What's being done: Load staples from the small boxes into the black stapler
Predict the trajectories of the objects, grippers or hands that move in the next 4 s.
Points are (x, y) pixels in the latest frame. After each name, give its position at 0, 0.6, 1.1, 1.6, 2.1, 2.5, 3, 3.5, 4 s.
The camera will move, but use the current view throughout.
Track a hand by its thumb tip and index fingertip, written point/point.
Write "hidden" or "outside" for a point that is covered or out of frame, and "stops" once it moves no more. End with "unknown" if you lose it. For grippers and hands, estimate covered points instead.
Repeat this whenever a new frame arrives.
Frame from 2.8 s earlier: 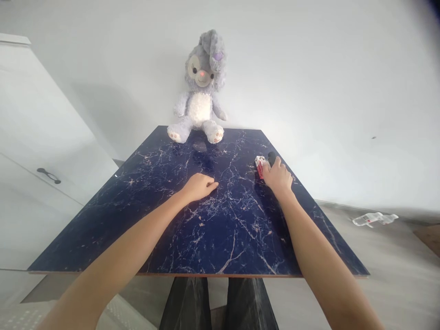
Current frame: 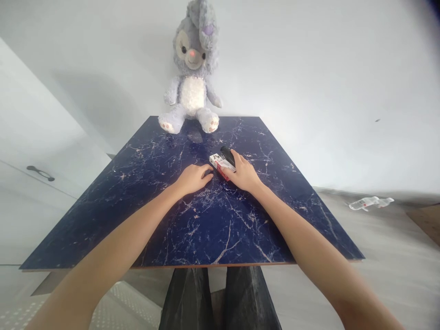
black stapler with orange button: (228, 155) (227, 155) (228, 159) (227, 164) (226, 163) (249, 153) (276, 148) (279, 145) (279, 154)
red and white staple box: (223, 166) (222, 166) (219, 169) (216, 169) (216, 168) (244, 160) (273, 156) (269, 157) (269, 157)
small white box with black picture: (214, 159) (214, 159) (215, 157) (216, 156) (216, 156) (238, 150) (265, 147) stops
left hand: (212, 175)/(213, 171) (212, 175)/(213, 169) (214, 171)/(217, 171) (219, 179)/(215, 161) (219, 182)/(214, 154) (245, 173)/(238, 152) (266, 168)/(255, 149) (197, 169)/(197, 165) (209, 179)/(212, 173)
right hand: (223, 167)/(230, 150) (223, 167)/(230, 150) (225, 162)/(228, 152) (230, 160)/(230, 152) (226, 162)/(227, 163) (251, 153)/(248, 160) (280, 149)/(273, 155) (279, 144)/(280, 138) (210, 180)/(205, 172)

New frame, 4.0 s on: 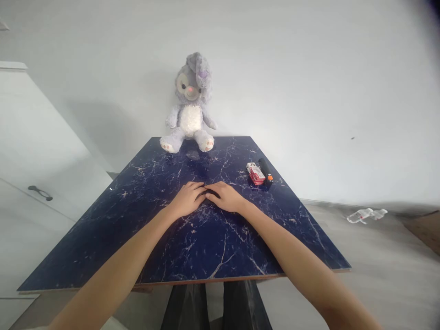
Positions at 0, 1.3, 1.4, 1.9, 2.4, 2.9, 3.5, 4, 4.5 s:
black stapler with orange button: (265, 171) (265, 171) (265, 171) (251, 169) (203, 173) (157, 176) (166, 175) (168, 179) (172, 173)
red and white staple box: (256, 175) (256, 175) (256, 175) (244, 173) (137, 179) (136, 177) (127, 175) (124, 171) (131, 178)
small white box with black picture: (252, 166) (252, 166) (252, 166) (241, 165) (152, 170) (154, 169) stops
left hand: (205, 194)/(208, 189) (203, 193)/(207, 189) (204, 193)/(208, 189) (144, 180)/(149, 179) (137, 177)/(141, 176) (145, 183)/(141, 174) (126, 174)/(126, 171) (127, 173)/(127, 168) (137, 179)/(139, 174)
right hand: (206, 196)/(202, 188) (208, 198)/(203, 194) (214, 189)/(209, 186) (248, 169)/(251, 175) unknown

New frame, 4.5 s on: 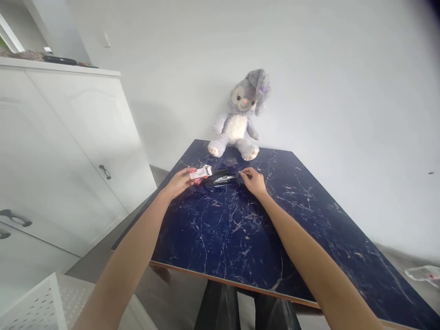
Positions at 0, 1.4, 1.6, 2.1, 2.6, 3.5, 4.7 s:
red and white staple box: (199, 173) (228, 186) (226, 186) (226, 188) (226, 185) (228, 185) (195, 169)
left hand: (197, 174)/(197, 171) (223, 188)/(218, 184) (220, 188)/(216, 185) (219, 189)/(218, 186) (218, 188)/(219, 182) (222, 189)/(224, 178) (196, 173)/(193, 168)
right hand: (242, 174)/(241, 173) (236, 184)/(231, 181) (233, 186)/(229, 183) (232, 186)/(233, 182) (234, 185)/(236, 179) (229, 185)/(227, 182) (228, 182)/(232, 171)

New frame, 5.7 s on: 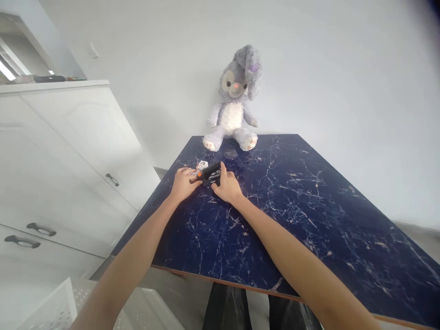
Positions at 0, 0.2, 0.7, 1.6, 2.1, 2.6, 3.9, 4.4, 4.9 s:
black stapler with orange button: (210, 174) (211, 174) (209, 174) (209, 174) (209, 174) (209, 174) (209, 174) (209, 173) (239, 202)
red and white staple box: (196, 174) (196, 174) (196, 174) (196, 174) (196, 174) (196, 174) hidden hidden (231, 185)
small white box with black picture: (203, 165) (203, 165) (203, 165) (203, 165) (203, 165) (203, 165) (203, 165) (208, 161) (244, 182)
left hand: (202, 181)/(199, 184) (203, 182)/(200, 177) (187, 171)/(186, 164) (247, 183)/(242, 193) stops
right hand: (216, 183)/(222, 163) (218, 181)/(223, 164) (228, 174)/(230, 167) (253, 185)/(254, 189) (251, 187)/(249, 187) (251, 187)/(246, 187) (251, 187)/(246, 188) (250, 185)/(245, 186) (251, 209)/(246, 195)

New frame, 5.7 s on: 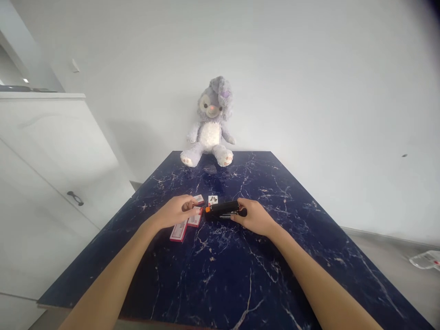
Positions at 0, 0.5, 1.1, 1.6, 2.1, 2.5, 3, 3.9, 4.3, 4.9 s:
black stapler with orange button: (223, 210) (224, 210) (226, 210) (226, 208) (226, 209) (224, 210) (225, 210) (226, 210) (230, 220) (230, 220)
red and white staple box: (197, 199) (197, 199) (197, 199) (197, 199) (197, 199) (197, 199) (197, 199) (247, 189) (241, 193) (245, 190)
red and white staple box: (195, 217) (199, 219) (202, 203) (202, 210) (198, 212) (198, 212) (198, 212) hidden hidden hidden
red and white staple box: (179, 231) (179, 231) (179, 231) (179, 231) (179, 232) (188, 218) (179, 220) stops
left hand: (199, 212)/(196, 211) (199, 214)/(203, 201) (204, 210)/(206, 192) (204, 221)/(209, 199) (188, 219)/(188, 210) (195, 207)/(194, 205) (194, 203)/(196, 198) (210, 212)/(213, 201) (211, 215)/(212, 203) (221, 207)/(225, 199)
right hand: (234, 216)/(238, 214) (233, 216)/(236, 213) (234, 215)/(236, 213) (233, 214)/(235, 212) (234, 215)/(235, 211) (233, 213)/(234, 211) (232, 213)/(235, 212) (250, 189)/(248, 184) (244, 193)/(242, 190) (249, 195)/(241, 189)

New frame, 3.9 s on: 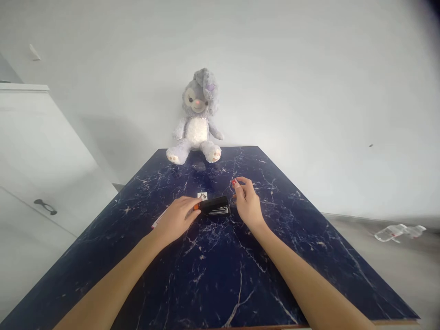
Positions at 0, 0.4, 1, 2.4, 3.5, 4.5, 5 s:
black stapler with orange button: (212, 206) (219, 220) stops
red and white staple box: (235, 183) (229, 188) (234, 185) (217, 201) (205, 200) (202, 202) (205, 195)
left hand: (198, 209)/(202, 198) (199, 213)/(200, 200) (209, 203)/(213, 195) (204, 204)/(209, 190) (199, 199)/(198, 196) (198, 201)/(196, 197) (196, 197)/(196, 192)
right hand: (238, 183)/(236, 178) (231, 188)/(230, 184) (237, 190)/(229, 183) (218, 215)/(216, 195) (226, 205)/(219, 207) (222, 210)/(221, 212) (235, 187)/(230, 189)

